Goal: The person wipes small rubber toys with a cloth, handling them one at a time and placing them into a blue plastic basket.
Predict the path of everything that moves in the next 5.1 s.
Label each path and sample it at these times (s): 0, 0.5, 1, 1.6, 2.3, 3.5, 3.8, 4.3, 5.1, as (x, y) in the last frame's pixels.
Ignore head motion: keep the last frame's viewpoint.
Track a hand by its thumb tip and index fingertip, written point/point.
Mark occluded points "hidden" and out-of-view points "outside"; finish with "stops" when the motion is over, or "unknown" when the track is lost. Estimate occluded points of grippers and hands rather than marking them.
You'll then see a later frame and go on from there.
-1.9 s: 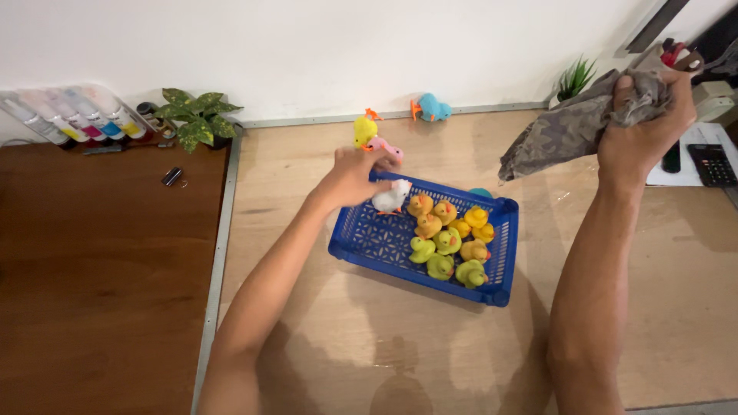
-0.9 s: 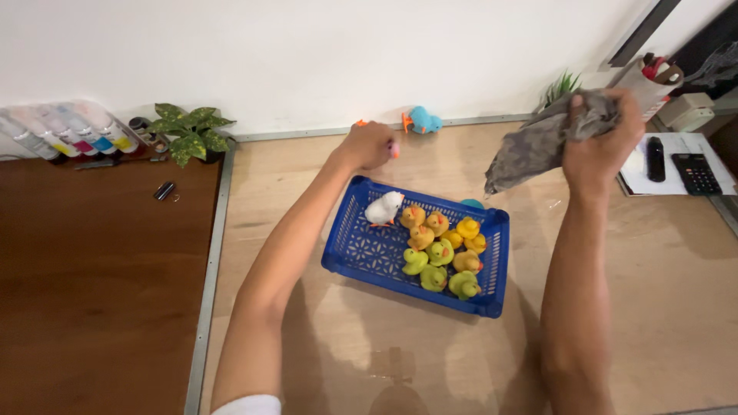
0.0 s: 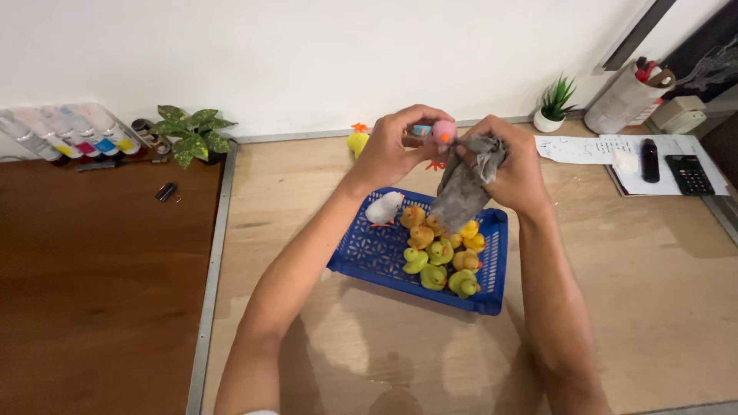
grey patterned cloth: (466, 184) (469, 182) (474, 201) (432, 218) (490, 145) (499, 138) (507, 136) (505, 135) (493, 138)
pink toy chick: (444, 137) (444, 147) (455, 167) (436, 156) (394, 196) (384, 219) (378, 224) stops
yellow toy chick with orange feet: (357, 143) (357, 143) (357, 143) (357, 143) (357, 143) (357, 143) (357, 143) (368, 156) (383, 113)
left hand: (445, 147)/(450, 122) (442, 155)/(449, 128) (450, 169)/(462, 143) (417, 149)/(426, 126) (397, 193)/(396, 173) (401, 225)/(374, 202) (377, 164)/(359, 153) (369, 146)/(374, 143) (392, 126)/(385, 96)
right hand: (460, 150)/(470, 145) (467, 140)/(477, 139) (469, 163)/(472, 153) (442, 154)/(442, 151) (508, 101)/(521, 107) (517, 91)/(530, 104) (530, 92)/(540, 101) (527, 94)/(539, 103) (501, 99)/(514, 101)

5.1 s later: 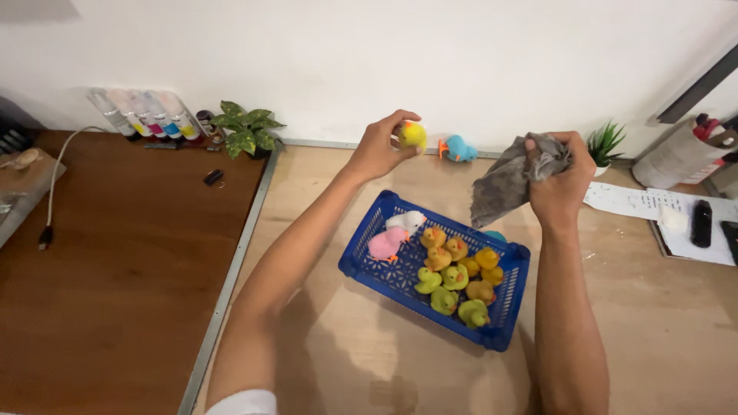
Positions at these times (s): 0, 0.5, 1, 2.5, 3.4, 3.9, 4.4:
grey patterned cloth: (515, 176) (458, 198) (458, 193) (444, 206) (489, 186) (534, 164) (554, 156)
yellow toy chick with orange feet: (412, 136) (440, 151) (445, 161) (409, 164) (392, 265) (414, 262) (414, 262)
blue toy chick: (459, 149) (459, 149) (459, 149) (459, 149) (459, 149) (459, 149) (474, 140)
left hand: (420, 150)/(418, 120) (442, 171)/(447, 137) (428, 174)/(437, 145) (425, 177)/(410, 153) (397, 281)/(402, 262) (417, 220)/(410, 203) (462, 151)/(461, 138)
right hand: (529, 139)/(542, 143) (457, 165)/(464, 162) (461, 171)/(466, 162) (442, 183)/(446, 170) (481, 151)/(493, 146) (541, 129)/(549, 129) (560, 121)/(570, 121)

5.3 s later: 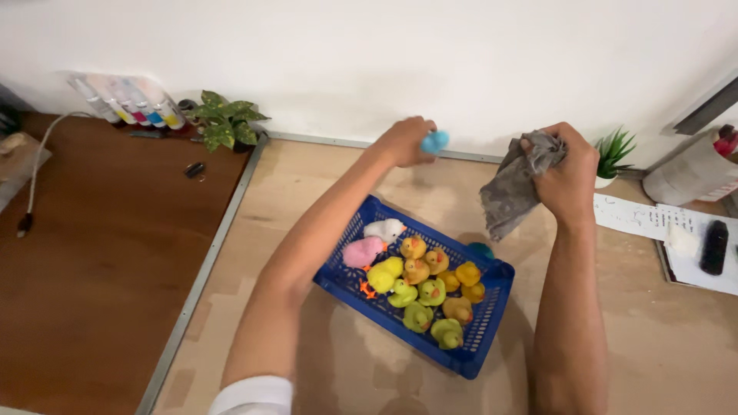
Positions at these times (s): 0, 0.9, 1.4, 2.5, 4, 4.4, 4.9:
grey patterned cloth: (518, 181) (444, 201) (450, 206) (447, 200) (452, 209) (450, 214) (422, 215)
blue toy chick: (434, 142) (410, 168) (405, 172) (400, 163) (426, 186) (418, 185) (415, 166)
left hand: (434, 160)/(435, 132) (426, 195)/(427, 154) (412, 181)/(423, 157) (411, 175)/(396, 140) (416, 198)/(430, 195) (413, 193)/(424, 191) (400, 180)/(407, 159)
right hand: (525, 138)/(536, 138) (441, 170)/(447, 163) (444, 170)/(451, 167) (444, 165)/(453, 161) (448, 166)/(455, 165) (442, 178)/(449, 174) (420, 204)/(419, 182)

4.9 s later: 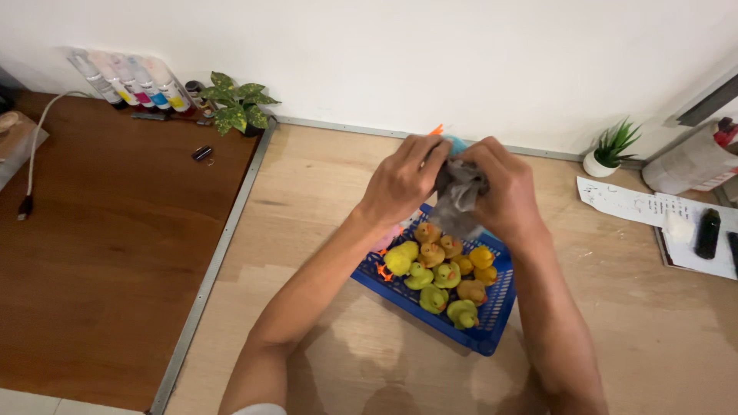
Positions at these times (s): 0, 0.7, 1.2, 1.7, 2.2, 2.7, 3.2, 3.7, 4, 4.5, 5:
grey patterned cloth: (459, 196) (480, 194) (478, 192) (461, 189) (456, 187) (467, 190) (475, 196) (556, 163) (548, 164) (545, 167) (534, 167)
blue toy chick: (453, 148) (462, 162) (461, 145) (442, 126) (445, 127) (443, 145) (444, 166) (416, 210) (383, 254) (373, 261) (373, 264)
left hand: (433, 163)/(444, 140) (447, 183)/(462, 177) (439, 166)/(456, 155) (442, 138)/(437, 116) (445, 145)/(444, 127) (456, 165)/(454, 133) (453, 188)/(454, 154) (421, 236)/(421, 197) (386, 275)/(389, 246) (373, 274)/(376, 253) (390, 242)/(384, 219)
right hand: (455, 186)/(458, 163) (481, 158)/(491, 154) (482, 163)/(487, 152) (465, 168)/(472, 154) (462, 161)/(470, 152) (469, 157)/(481, 149) (480, 164)/(483, 157) (584, 121)/(597, 134) (576, 121)/(586, 131) (571, 124)/(579, 134) (553, 126)/(563, 135)

